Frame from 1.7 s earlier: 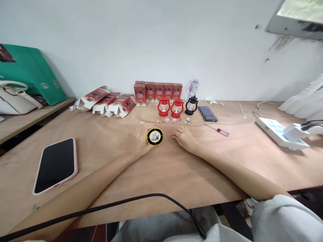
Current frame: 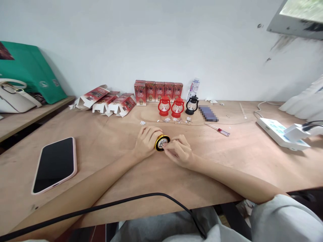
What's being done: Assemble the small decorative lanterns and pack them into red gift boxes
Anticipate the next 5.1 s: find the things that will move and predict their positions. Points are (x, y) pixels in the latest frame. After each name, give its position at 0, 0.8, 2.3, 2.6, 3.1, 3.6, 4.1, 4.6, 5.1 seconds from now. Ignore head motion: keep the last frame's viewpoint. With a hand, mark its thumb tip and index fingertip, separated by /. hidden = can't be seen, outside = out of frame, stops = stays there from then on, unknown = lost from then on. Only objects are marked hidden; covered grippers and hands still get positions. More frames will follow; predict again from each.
gold mini lantern: (161, 142) (153, 131) (156, 135) (155, 135) (156, 135) (156, 135) (156, 135) (155, 135) (132, 119)
silver button battery: (164, 145) (154, 133) hidden hidden hidden hidden hidden hidden hidden
silver button battery: hidden (176, 136) (155, 136) (156, 135) (156, 136) (157, 137) hidden hidden hidden
left hand: (161, 137)/(163, 135) (159, 132)/(153, 126) (158, 133)/(156, 129) (158, 133)/(156, 129) (157, 133)/(156, 129) (156, 133)/(156, 129) (158, 134)/(156, 129) (158, 133)/(155, 129) (141, 119)/(131, 114)
right hand: (166, 146)/(165, 150) (179, 137)/(175, 137) (159, 137)/(156, 136) (159, 135)/(158, 136) (160, 137)/(157, 138) (160, 140)/(160, 140) (156, 136)/(164, 127) (152, 138)/(159, 131) (159, 129)/(157, 125)

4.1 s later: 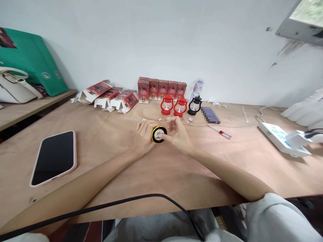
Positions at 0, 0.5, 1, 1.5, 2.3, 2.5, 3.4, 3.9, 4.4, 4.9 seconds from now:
gold mini lantern: (158, 134) (157, 133) (135, 116) (138, 118) (132, 116) (139, 118) (146, 124) stops
small white battery cover: (144, 120) (144, 120) (144, 120) (146, 121) (150, 122) (157, 114) (148, 122) (147, 123) stops
left hand: (160, 132)/(159, 128) (160, 131)/(157, 128) (144, 117)/(134, 110) (146, 118)/(137, 112) (142, 115)/(131, 112) (146, 119)/(138, 114) (153, 124)/(148, 119) stops
right hand: (159, 135)/(167, 126) (154, 136)/(161, 129) (161, 128)/(159, 124) (153, 133)/(158, 136) (151, 125)/(149, 124) (153, 116)/(156, 114) (150, 125)/(154, 122) (148, 120)/(153, 122) (145, 120)/(151, 124) (144, 120)/(149, 125)

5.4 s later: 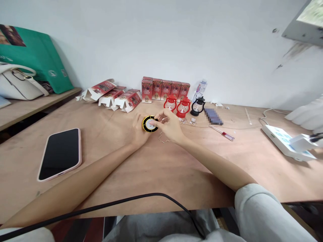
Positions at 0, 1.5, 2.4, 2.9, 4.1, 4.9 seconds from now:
gold mini lantern: (149, 124) (149, 122) (150, 125) (151, 125) (152, 125) (160, 114)
small clear plastic pull tab: hidden (163, 118) (153, 127) (152, 132) (155, 131) hidden
left hand: (154, 122)/(151, 119) (152, 122)/(149, 118) (153, 123)/(150, 119) (154, 124)/(152, 119) (156, 124)/(154, 120) (153, 124)/(148, 109)
right hand: (149, 120)/(154, 121) (165, 118)/(164, 118) (151, 128)/(155, 133) (151, 133)/(154, 137) (153, 129)/(159, 136) (162, 122)/(163, 121)

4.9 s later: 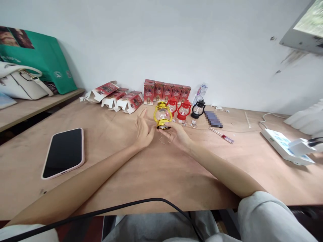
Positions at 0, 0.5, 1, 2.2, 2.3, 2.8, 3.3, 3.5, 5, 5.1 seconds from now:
gold mini lantern: (162, 116) (157, 116) (153, 117) (157, 123) (159, 125) (160, 128) (160, 127) (160, 125) (163, 129) (163, 129)
thin wire lantern handle: (166, 140) (166, 140) (164, 137) (177, 122) (178, 122) (179, 124) (178, 124) (175, 122) (178, 131) (179, 131)
left hand: (155, 125)/(151, 110) (158, 121)/(158, 117) (147, 114)/(145, 120) (150, 117)/(149, 124) (150, 118)/(150, 125) (150, 119)/(154, 127) (151, 120)/(154, 127) (150, 119)/(150, 126) (155, 121)/(153, 126) (155, 121)/(153, 126)
right hand: (164, 124)/(165, 123) (162, 132)/(162, 124) (168, 142)/(165, 142) (183, 109)/(181, 119) (182, 109)/(180, 120) (180, 114)/(179, 124) (177, 120)/(182, 124) (175, 119)/(177, 121) (180, 120)/(182, 131) (180, 121)/(182, 131)

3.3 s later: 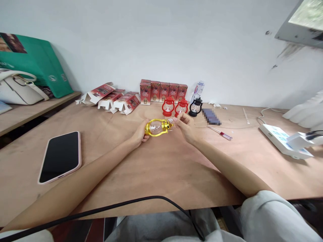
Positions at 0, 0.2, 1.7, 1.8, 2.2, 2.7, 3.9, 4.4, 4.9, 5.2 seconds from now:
thin wire lantern handle: (173, 124) (171, 122) (174, 130) (174, 130) (174, 133) (174, 132) (173, 130) stops

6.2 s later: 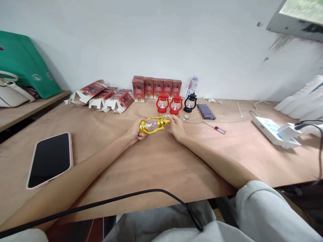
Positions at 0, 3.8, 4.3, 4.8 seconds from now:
gold mini lantern: (153, 124) (159, 132) stops
thin wire lantern handle: (167, 122) (159, 131) stops

